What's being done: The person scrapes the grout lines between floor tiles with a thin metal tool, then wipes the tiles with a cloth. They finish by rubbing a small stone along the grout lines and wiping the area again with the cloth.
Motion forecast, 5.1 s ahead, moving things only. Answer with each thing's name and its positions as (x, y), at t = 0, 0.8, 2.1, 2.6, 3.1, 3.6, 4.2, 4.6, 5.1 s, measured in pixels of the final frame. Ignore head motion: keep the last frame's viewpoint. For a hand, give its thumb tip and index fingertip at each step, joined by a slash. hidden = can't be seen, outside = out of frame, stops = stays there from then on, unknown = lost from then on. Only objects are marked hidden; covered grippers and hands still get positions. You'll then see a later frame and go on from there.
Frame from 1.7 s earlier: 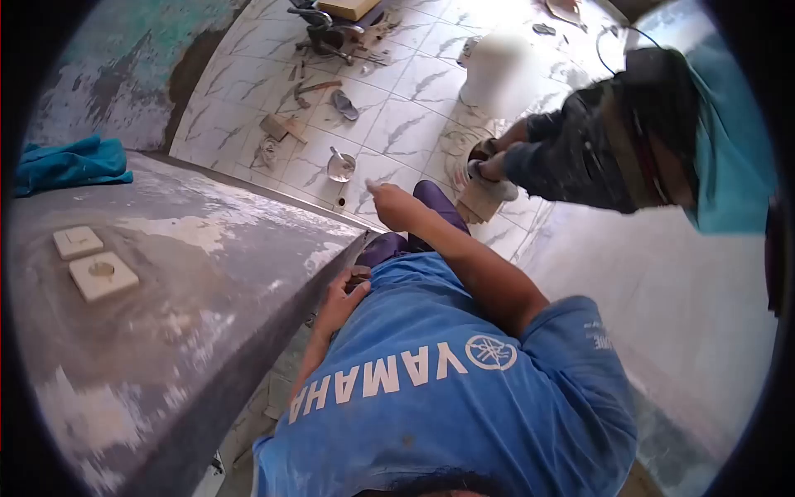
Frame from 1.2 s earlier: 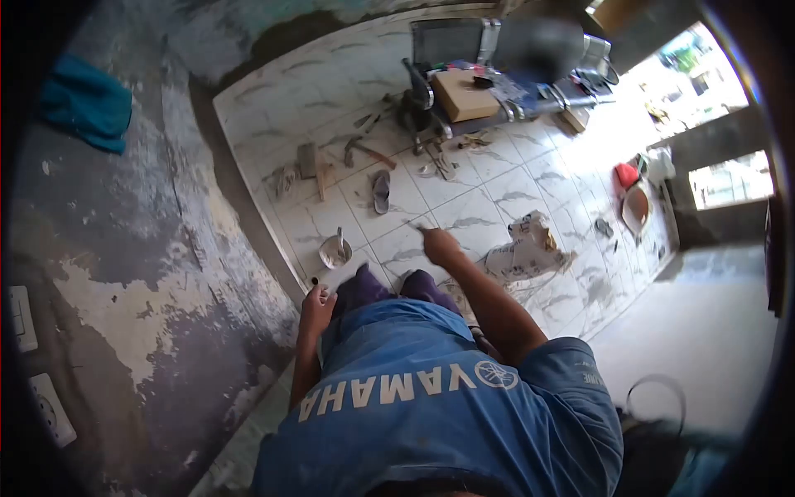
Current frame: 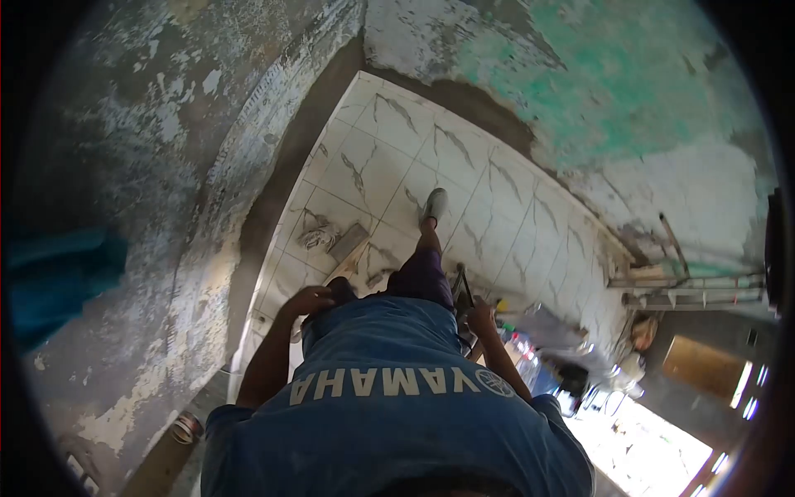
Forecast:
thin red and black hacksaw blade: (466, 286) (415, 109) (402, 147) (391, 144) (362, 130) (359, 130) (377, 137) (400, 147) (378, 139)
left hand: (332, 304)/(329, 297) (433, 227)/(435, 233) (333, 162)/(319, 161) unknown
right hand: (467, 307)/(471, 298) (430, 116)/(426, 112) (411, 148)/(406, 144) (393, 145)/(394, 143) (366, 131)/(367, 131) (365, 131)/(366, 131) (384, 140)/(385, 140) (406, 149)/(406, 149) (383, 140)/(382, 138)

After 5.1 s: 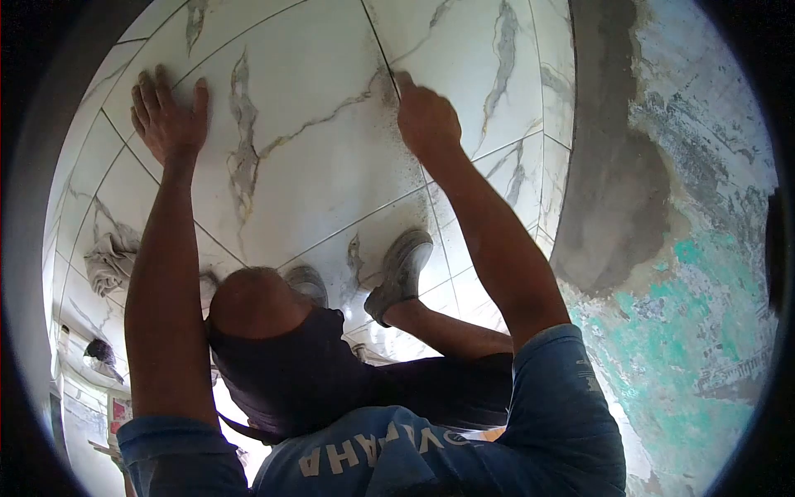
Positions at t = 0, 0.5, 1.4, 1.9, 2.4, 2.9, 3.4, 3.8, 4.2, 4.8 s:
thin red and black hacksaw blade: (396, 82) (415, 108) (408, 123) (435, 199) (446, 233) (459, 266) outside outside (402, 63) (439, 207)
right hand: (409, 99)/(407, 86) (427, 126)/(427, 117) (409, 135)/(414, 137) (440, 208)/(442, 204) (449, 242)/(452, 235) (464, 274)/(463, 276) outside (368, 1)/outside (408, 81)/(417, 80) (446, 219)/(448, 216)

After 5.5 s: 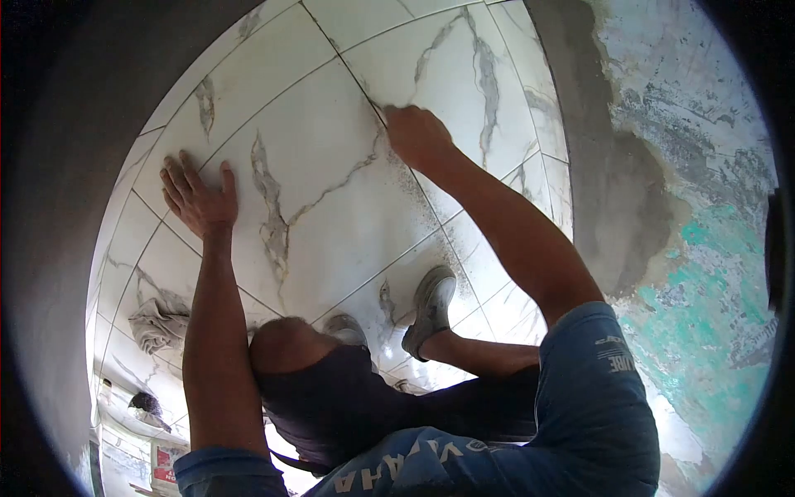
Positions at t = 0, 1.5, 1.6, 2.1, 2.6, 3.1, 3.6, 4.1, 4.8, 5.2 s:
thin red and black hacksaw blade: (380, 109) (372, 104) (401, 143) (322, 14) (307, 10) (306, 9) (352, 89) (350, 90) (342, 99) (351, 103)
right hand: (393, 128)/(395, 125) (384, 118)/(386, 115) (416, 154)/(416, 147) (338, 24)/(330, 10) (317, 22)/(314, 19) (316, 17)/(313, 10) (307, 17)/(308, 32) (305, 13)/(300, 27) (290, 50)/(297, 40) (292, 37)/(305, 31)

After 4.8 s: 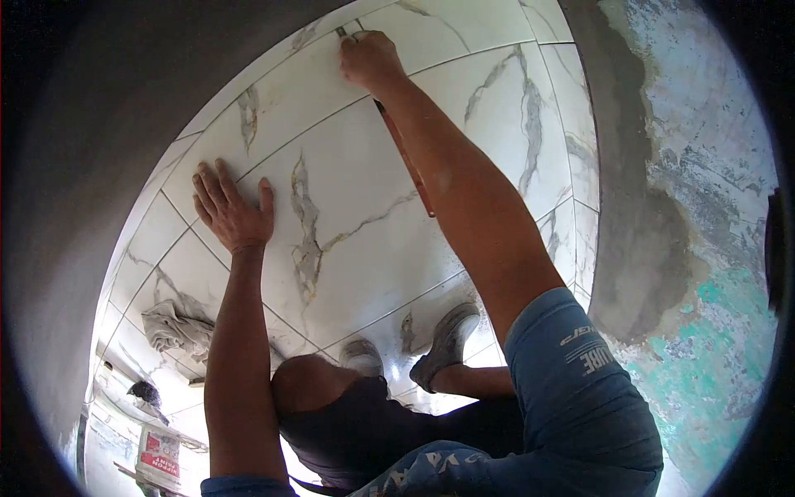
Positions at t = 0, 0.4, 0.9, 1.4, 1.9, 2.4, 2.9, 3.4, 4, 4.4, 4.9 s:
thin red and black hacksaw blade: (390, 128) (396, 131) (402, 108) (402, 114) (402, 122) (362, 24) (369, 32) (361, 24) (362, 27) (367, 24) (370, 27)
right hand: (341, 69)/(349, 59) (343, 54)/(356, 49) (367, 55)/(374, 47) (366, 56)/(367, 43) (361, 33)/(361, 52) (367, 40)/(370, 42) (374, 48)/(380, 51) (369, 41)/(374, 41) (370, 39)/(375, 39) (376, 40)/(379, 37) (383, 41)/(383, 34)

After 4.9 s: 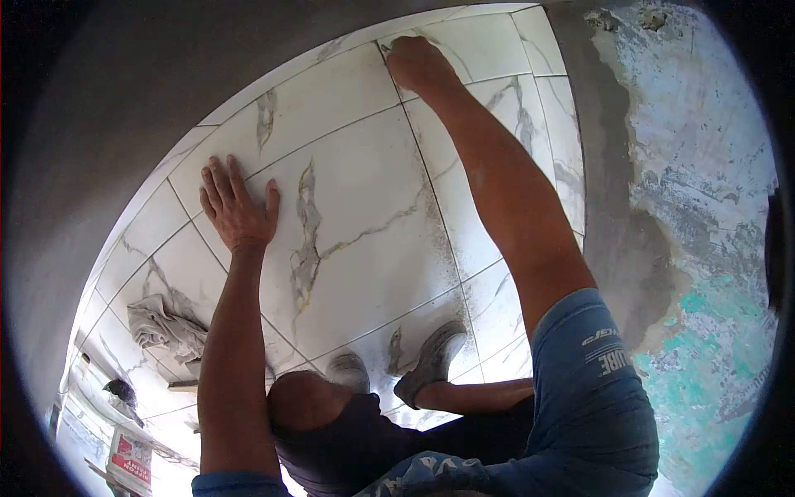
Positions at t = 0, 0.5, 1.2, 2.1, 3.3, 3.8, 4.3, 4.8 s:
thin red and black hacksaw blade: (386, 50) (382, 46) (517, 277) (468, 298) (516, 274) (473, 272) (508, 287) (459, 288)
left hand: (269, 182)/(230, 155) (269, 182)/(230, 154) (268, 182)/(229, 154) (276, 183)/(240, 155) (343, 114)/(296, 94) (342, 117)/(297, 95) (348, 118)/(299, 97) (350, 118)/(299, 95)
right hand: (397, 63)/(396, 57) (391, 54)/(395, 48) (450, 232)/(452, 228) (473, 316)/(472, 314) (532, 235)/(532, 234) (465, 284)/(464, 287) (539, 245)/(533, 243) (451, 299)/(449, 303)

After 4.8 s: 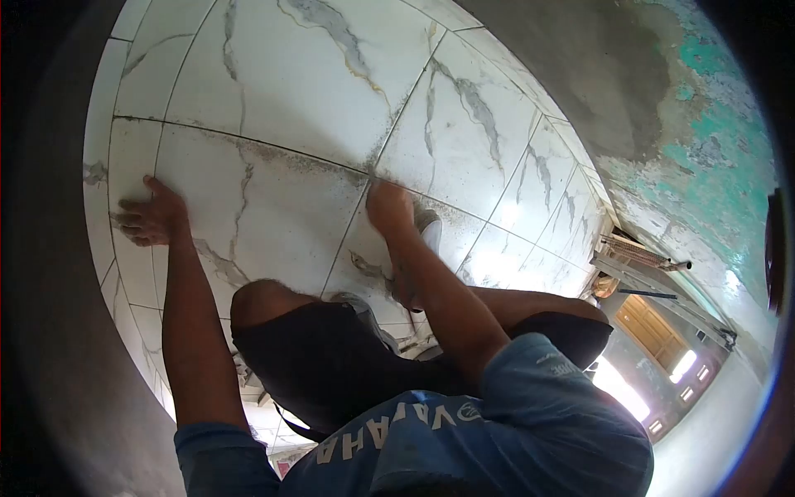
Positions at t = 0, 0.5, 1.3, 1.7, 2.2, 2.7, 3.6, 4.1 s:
thin red and black hacksaw blade: (374, 181) (386, 259) (379, 310) (384, 141) (252, 28) (268, 40) (236, 44) (257, 44)
right hand: (371, 198)/(375, 202) (370, 190)/(375, 191) (352, 265)/(355, 262) (330, 79)/(328, 62) outside outside outside outside

